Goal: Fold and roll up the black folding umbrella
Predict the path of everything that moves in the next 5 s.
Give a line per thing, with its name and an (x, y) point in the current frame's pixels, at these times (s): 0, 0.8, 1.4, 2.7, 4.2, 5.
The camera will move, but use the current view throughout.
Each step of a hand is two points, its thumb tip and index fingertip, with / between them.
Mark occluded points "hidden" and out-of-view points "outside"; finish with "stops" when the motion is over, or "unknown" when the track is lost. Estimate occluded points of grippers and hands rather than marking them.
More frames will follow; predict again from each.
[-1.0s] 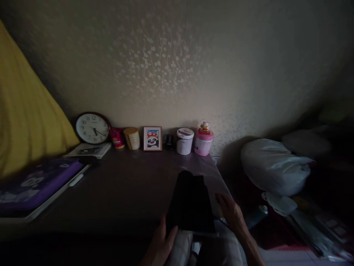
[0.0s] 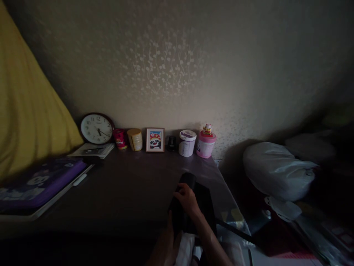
left hand: (180, 230)/(170, 210) (180, 232)/(174, 209) (180, 232)/(174, 210) (178, 226)/(173, 206) (177, 228)/(167, 203) (177, 227)/(173, 207)
right hand: (177, 193)/(178, 186) (175, 198)/(170, 198) (188, 180)/(184, 177) (207, 195)/(206, 191) (177, 199)/(173, 196) (187, 185)/(182, 181)

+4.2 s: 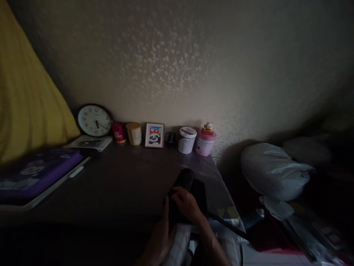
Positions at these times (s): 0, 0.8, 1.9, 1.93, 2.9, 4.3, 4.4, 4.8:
right hand: (175, 195)/(171, 191) (185, 181)/(181, 177) (201, 194)/(200, 191) (201, 195)/(200, 192) (180, 187)/(183, 181) (183, 184)/(179, 179) (190, 180)/(187, 174) (205, 189)/(201, 187)

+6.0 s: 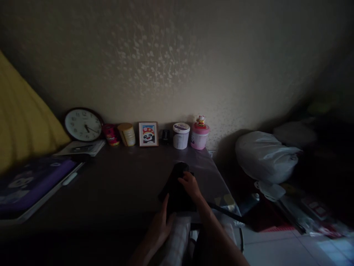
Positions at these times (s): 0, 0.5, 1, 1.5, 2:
right hand: (180, 178)/(182, 173) (174, 184)/(172, 177) (180, 178)/(175, 174) (182, 179)/(184, 176) (178, 176)/(188, 174)

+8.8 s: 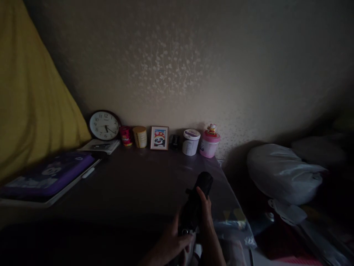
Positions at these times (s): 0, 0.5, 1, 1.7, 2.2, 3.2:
black folding umbrella: (195, 204) (191, 202) (189, 204) stops
left hand: (191, 236)/(185, 207) (191, 228)/(179, 193) (191, 217)/(190, 191) (189, 217)/(186, 193) (188, 215)/(181, 194) (188, 222)/(186, 195)
right hand: (198, 189)/(198, 190) (194, 187)/(195, 188) (193, 186)/(201, 180) (200, 191)/(196, 195) (204, 200)/(201, 198) (189, 195)/(186, 194)

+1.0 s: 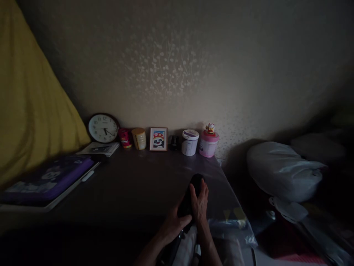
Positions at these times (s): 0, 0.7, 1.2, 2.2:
left hand: (190, 217)/(188, 191) (188, 217)/(185, 193) (187, 215)/(181, 194) (188, 222)/(186, 195)
right hand: (192, 186)/(200, 180) (199, 191)/(196, 194) (203, 200)/(201, 198) (188, 195)/(185, 194)

